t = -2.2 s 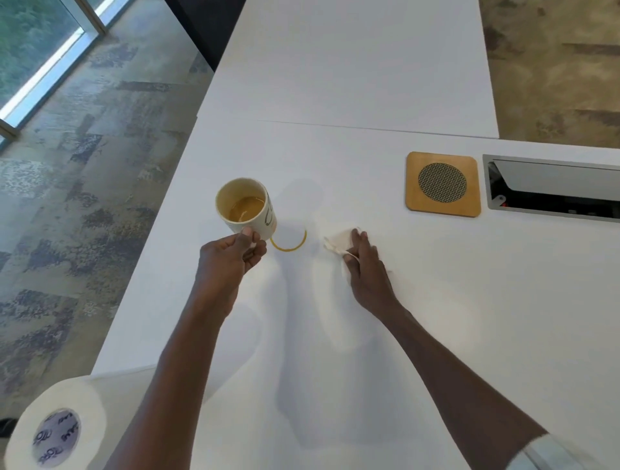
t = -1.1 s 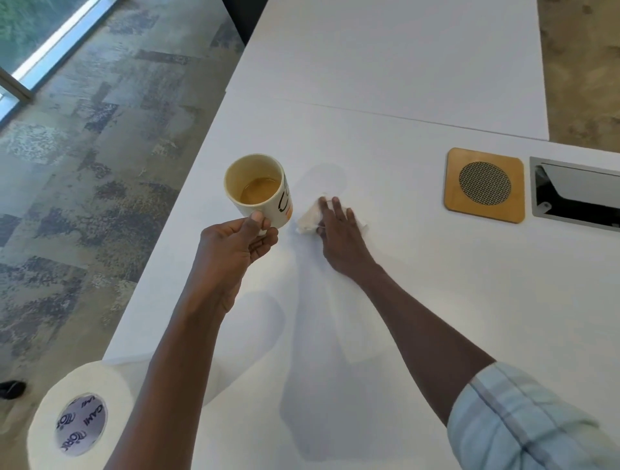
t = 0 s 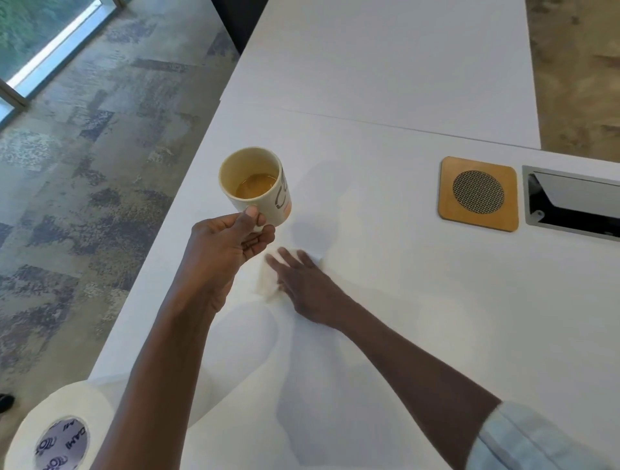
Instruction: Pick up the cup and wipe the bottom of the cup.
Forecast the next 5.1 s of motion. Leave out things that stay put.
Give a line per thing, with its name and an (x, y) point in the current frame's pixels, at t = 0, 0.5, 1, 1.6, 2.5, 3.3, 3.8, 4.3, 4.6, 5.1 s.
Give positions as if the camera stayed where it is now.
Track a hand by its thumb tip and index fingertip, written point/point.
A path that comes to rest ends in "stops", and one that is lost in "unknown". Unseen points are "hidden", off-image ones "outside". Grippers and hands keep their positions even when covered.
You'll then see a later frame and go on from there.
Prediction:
cream coffee mug with lettering: (256, 186) (254, 190) (247, 195) (272, 209) (334, 232) (299, 231) (295, 227) (312, 211) (320, 210) (350, 209)
white paper tissue: (279, 273) (313, 203) (317, 266) (298, 299) (353, 251) (316, 263) (332, 276) (351, 273) (349, 283) (368, 255)
left hand: (252, 209)/(265, 224) (251, 214)/(263, 226) (243, 220)/(257, 236) (264, 235)/(280, 255) (315, 248)/(327, 282) (286, 253)/(301, 281) (278, 248)/(293, 279) (293, 234)/(310, 263) (302, 235)/(318, 262) (326, 232)/(344, 268)
right hand: (287, 277)/(275, 250) (318, 212)/(317, 186) (334, 272)/(319, 243) (315, 300)/(315, 306) (344, 241)/(323, 230) (296, 268)/(277, 252) (339, 284)/(321, 267) (361, 279)/(358, 248) (368, 285)/(348, 268) (358, 266)/(375, 244)

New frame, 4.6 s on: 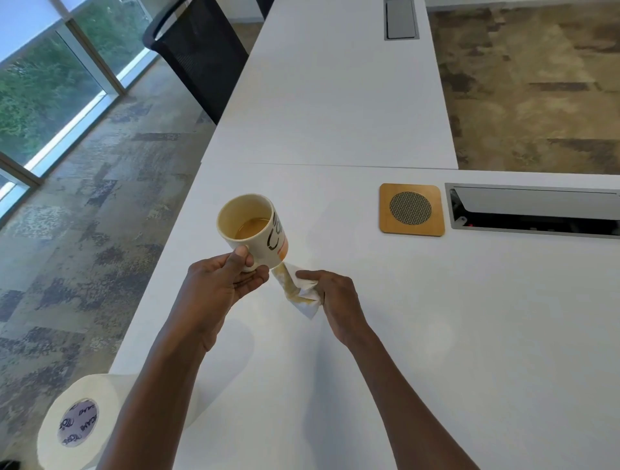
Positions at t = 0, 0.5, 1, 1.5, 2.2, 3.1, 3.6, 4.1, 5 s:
cream coffee mug with lettering: (253, 231) (269, 227) (272, 228) (255, 235) (262, 238) (255, 245) (261, 249) (244, 242) (239, 251)
white paper tissue: (298, 288) (307, 263) (297, 272) (286, 280) (298, 235) (253, 309) (271, 291) (287, 275) (350, 296)
left hand: (242, 249)/(256, 266) (255, 244)/(270, 267) (258, 248)/(273, 268) (244, 256)/(256, 276) (250, 262)/(263, 284) (237, 269)/(247, 290) (246, 271)/(261, 288) (235, 261)/(248, 276) (235, 267)/(248, 275)
right hand: (314, 288)/(296, 277) (300, 272)/(312, 254) (268, 277)/(267, 250) (292, 279)/(287, 262) (266, 270)/(271, 246) (255, 305)/(245, 280) (276, 291)/(268, 274) (287, 291)/(282, 270) (352, 315)/(343, 296)

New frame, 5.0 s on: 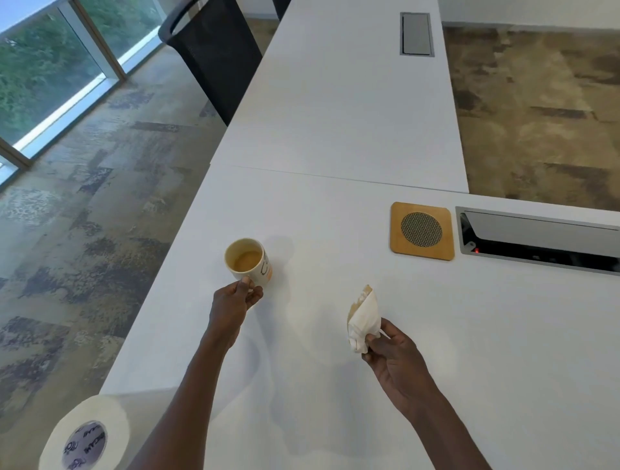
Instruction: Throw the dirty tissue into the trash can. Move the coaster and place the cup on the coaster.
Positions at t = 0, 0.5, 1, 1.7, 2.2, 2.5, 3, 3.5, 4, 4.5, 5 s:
white paper tissue: (363, 319) (366, 316) (365, 329) (402, 403) (362, 424) outside outside outside hidden hidden hidden
left hand: (246, 280)/(258, 289) (248, 282)/(260, 289) (348, 323)/(353, 325) (396, 410)/(405, 400) (357, 432)/(351, 429) outside outside outside outside outside outside/(247, 440)
right hand: (365, 340)/(357, 320) (368, 338)/(361, 317) (373, 350)/(361, 331) (424, 395)/(406, 385) (374, 425)/(366, 391) outside outside outside outside outside (434, 448)/(439, 404)

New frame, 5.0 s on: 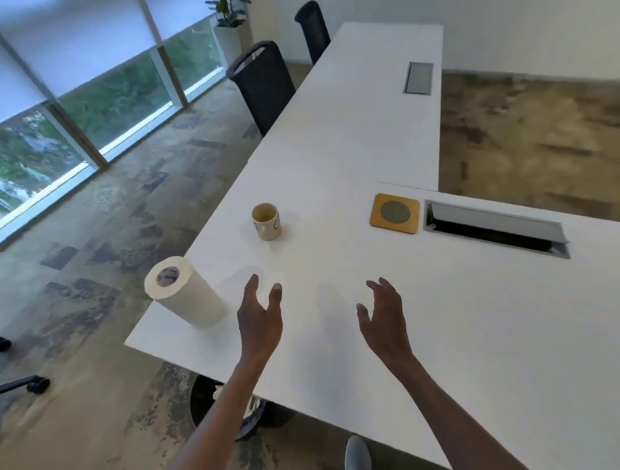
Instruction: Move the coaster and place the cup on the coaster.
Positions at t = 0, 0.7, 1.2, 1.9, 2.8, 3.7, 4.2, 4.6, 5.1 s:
square wooden coaster with mesh center: (394, 213) (394, 213) (394, 213) (394, 214) (384, 239) (371, 271) stops
left hand: (275, 284)/(254, 275) (333, 219)/(324, 215) (353, 210)/(351, 207) (369, 219)/(375, 213) (357, 244)/(362, 233) (343, 276)/(344, 264) (344, 276)/(344, 264) (346, 274)/(344, 264) (274, 235)/(263, 230)
right hand: (362, 307)/(370, 285) (406, 249)/(412, 237) (417, 226)/(420, 223) (403, 230)/(413, 229) (396, 260)/(409, 248) (383, 293)/(396, 282) (383, 294)/(395, 283) (383, 293)/(393, 286) (349, 251)/(354, 241)

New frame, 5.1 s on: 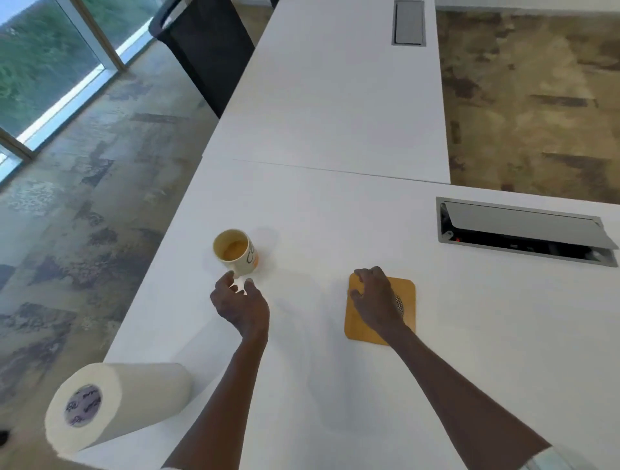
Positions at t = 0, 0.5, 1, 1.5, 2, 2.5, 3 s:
cream coffee mug with lettering: (235, 252) (235, 251) (236, 250) (265, 246) (346, 269) (382, 291) (386, 297)
left hand: (248, 282)/(232, 275) (234, 265)/(239, 273) (232, 269)/(236, 271) (261, 267)/(265, 268) (339, 292)/(338, 301) (376, 316)/(373, 328) (383, 323)/(386, 343)
right hand: (353, 291)/(357, 273) (260, 255)/(261, 230) (262, 251)/(243, 237) (293, 252)/(273, 231) (373, 284)/(357, 257) (413, 306)/(396, 279) (423, 314)/(400, 286)

